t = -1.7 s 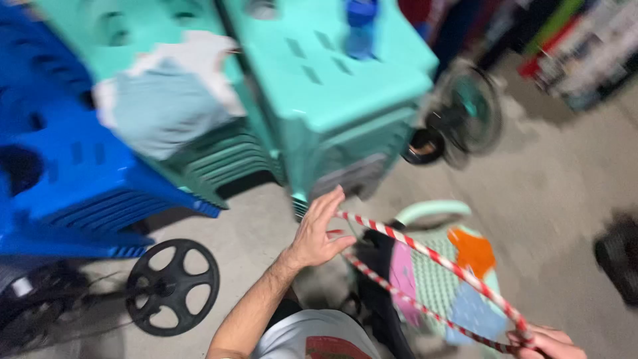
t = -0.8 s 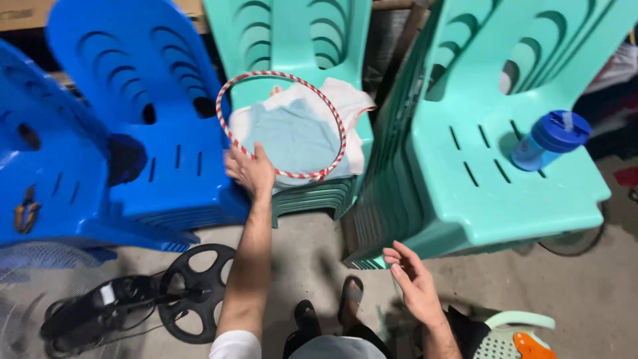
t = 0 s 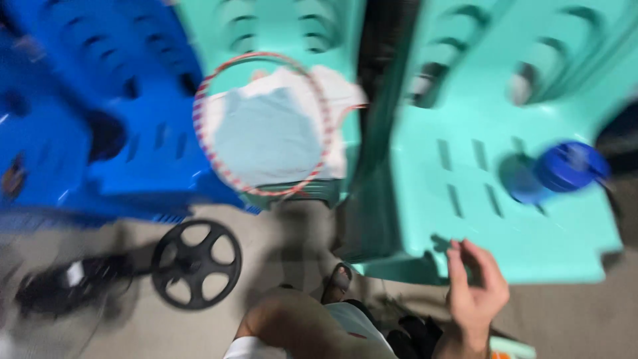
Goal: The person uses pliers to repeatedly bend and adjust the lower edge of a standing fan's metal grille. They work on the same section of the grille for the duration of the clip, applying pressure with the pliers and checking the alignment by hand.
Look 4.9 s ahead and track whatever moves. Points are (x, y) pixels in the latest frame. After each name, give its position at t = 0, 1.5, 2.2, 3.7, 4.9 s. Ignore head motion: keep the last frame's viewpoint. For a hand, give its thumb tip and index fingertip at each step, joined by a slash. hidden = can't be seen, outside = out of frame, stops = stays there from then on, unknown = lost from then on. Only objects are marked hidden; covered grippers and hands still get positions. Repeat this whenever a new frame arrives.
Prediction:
black standing fan with metal grille: (70, 284) (163, 277) (238, 255) (322, 305) (343, 302)
left hand: (363, 275)/(366, 250) (121, 321)/(97, 294) (169, 263)/(184, 220) (289, 353)/(290, 298) (273, 341)/(279, 290)
right hand: (451, 256)/(461, 242) (218, 264)/(208, 250) (253, 294)/(266, 270) (315, 306)/(332, 306) outside

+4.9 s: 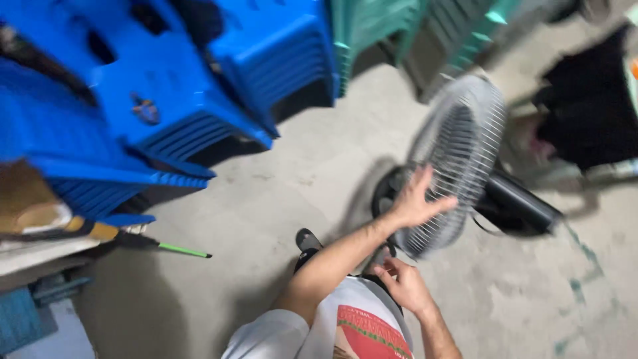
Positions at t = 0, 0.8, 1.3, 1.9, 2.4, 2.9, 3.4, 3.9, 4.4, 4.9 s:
black standing fan with metal grille: (469, 177) (457, 147) stops
yellow and black pliers: (145, 109) (145, 109) (216, 141) (305, 237) (353, 309) (399, 269) (446, 221) (421, 228) (415, 214) (392, 215)
left hand: (452, 203)/(426, 165) (252, 216)/(244, 211) (248, 214)/(243, 208) (292, 237)/(294, 237) (352, 259)/(351, 258) (400, 211)/(398, 214) (399, 192)/(398, 192) (424, 223)/(416, 222) (420, 214)/(413, 212) (399, 220)/(400, 218)
right hand: (377, 269)/(383, 260) (214, 181)/(226, 174) (233, 162)/(238, 150) (298, 255)/(297, 245) (331, 319)/(338, 302) (378, 272)/(388, 261) (430, 233)/(441, 220) (402, 246)/(400, 237) (398, 229)/(408, 231) (384, 215)/(388, 216)

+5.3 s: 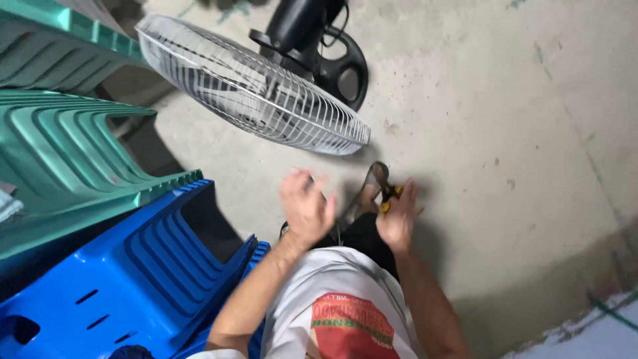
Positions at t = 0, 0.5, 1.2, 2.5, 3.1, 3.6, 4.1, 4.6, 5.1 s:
yellow and black pliers: (389, 193) (380, 203) (377, 214) (382, 177) (380, 175) (378, 174) (376, 178) (382, 178) (396, 172)
left hand: (334, 195)/(324, 176) (356, 212)/(349, 191) (357, 223)/(352, 220) (342, 211)/(337, 204) (341, 145)/(317, 125) (339, 111)/(300, 84) (342, 113)/(304, 85) (340, 115)/(304, 89) (333, 113)/(294, 88)
right hand: (385, 207)/(391, 201) (365, 216)/(364, 205) (366, 235)/(357, 218) (381, 196)/(382, 186) (381, 193)/(380, 185) (377, 195)/(380, 180) (370, 189)/(368, 180) (385, 195)/(380, 193) (397, 188)/(396, 186)

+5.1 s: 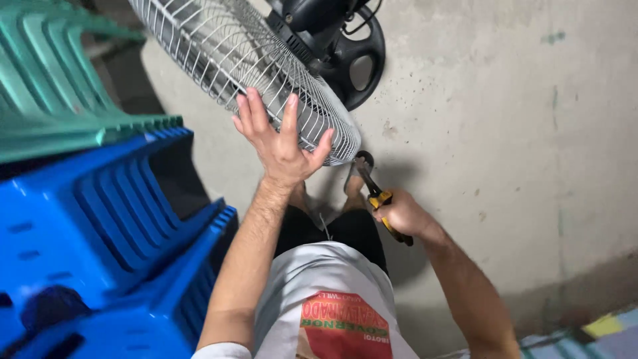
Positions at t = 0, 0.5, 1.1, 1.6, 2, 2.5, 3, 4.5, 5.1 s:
black standing fan with metal grille: (274, 60) (287, 76) (292, 78) (296, 82) (289, 84) (277, 80) (250, 93) stops
yellow and black pliers: (379, 197) (376, 200) (402, 172) (388, 170) (390, 169) (402, 196) (388, 189) (373, 154) (379, 151)
left hand: (329, 130)/(292, 96) (323, 125)/(288, 90) (299, 117)/(261, 78) (298, 111)/(261, 74) (289, 109)/(251, 72) (301, 126)/(221, 96) (353, 211)/(349, 201) (395, 212)/(397, 206) (395, 211)/(396, 204)
right hand: (377, 214)/(376, 211) (385, 219)/(373, 209) (406, 174)/(409, 169) (397, 174)/(399, 166) (399, 176)/(398, 164) (419, 215)/(402, 203) (417, 201)/(406, 202) (391, 166)/(385, 160) (393, 160)/(392, 159)

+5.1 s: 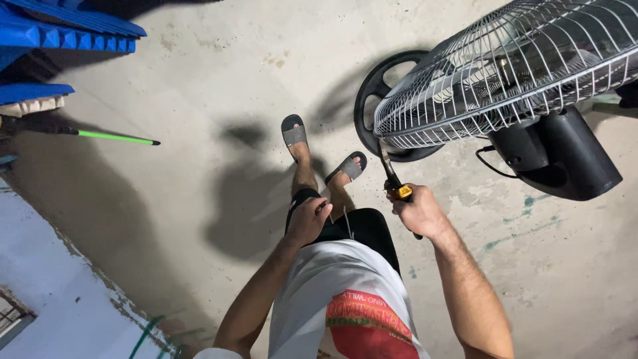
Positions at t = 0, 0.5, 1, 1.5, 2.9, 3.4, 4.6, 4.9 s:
yellow and black pliers: (398, 185) (393, 184) (388, 189) (385, 190) (381, 185) (382, 186) (380, 185) (373, 182)
left hand: (330, 206)/(326, 199) (331, 206)/(326, 200) (331, 204)/(325, 199) (380, 220)/(380, 205) (384, 212)/(384, 200) (383, 211)/(385, 199) (380, 214)/(381, 200) (385, 232)/(378, 199)
right hand: (398, 202)/(391, 197) (394, 203)/(387, 197) (390, 209)/(382, 203) (384, 211)/(375, 201) (381, 206)/(373, 195) (382, 206)/(373, 194) (380, 204)/(372, 194) (373, 199)/(382, 171)

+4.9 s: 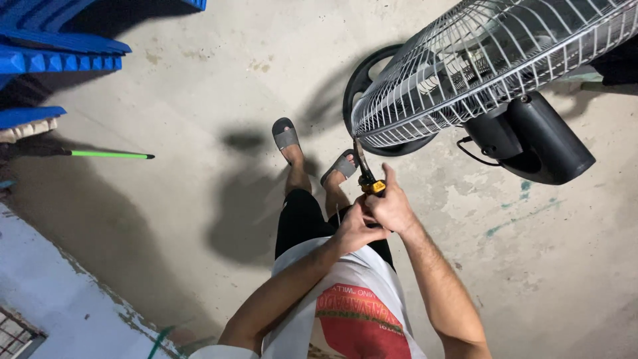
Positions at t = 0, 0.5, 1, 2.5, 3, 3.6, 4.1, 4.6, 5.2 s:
black standing fan with metal grille: (483, 85) (483, 85) (484, 120) (467, 135) stops
yellow and black pliers: (371, 182) (356, 193) (347, 192) (306, 202) (320, 193) (314, 191) (316, 189) (314, 186) (307, 186)
left hand: (387, 231)/(378, 198) (343, 223)/(330, 207) (452, 155)/(513, 65) (331, 175)/(323, 164) (314, 209)/(321, 205) (322, 216)/(314, 215) (321, 213)/(307, 204) (313, 200)/(305, 203) (315, 204)/(297, 205)
right hand: (371, 199)/(379, 170) (354, 212)/(349, 186) (342, 214)/(337, 201) (298, 226)/(291, 197) (297, 223)/(315, 215) (280, 215)/(284, 213) (285, 217)/(285, 209) (297, 216)/(303, 191) (293, 211)/(283, 194)

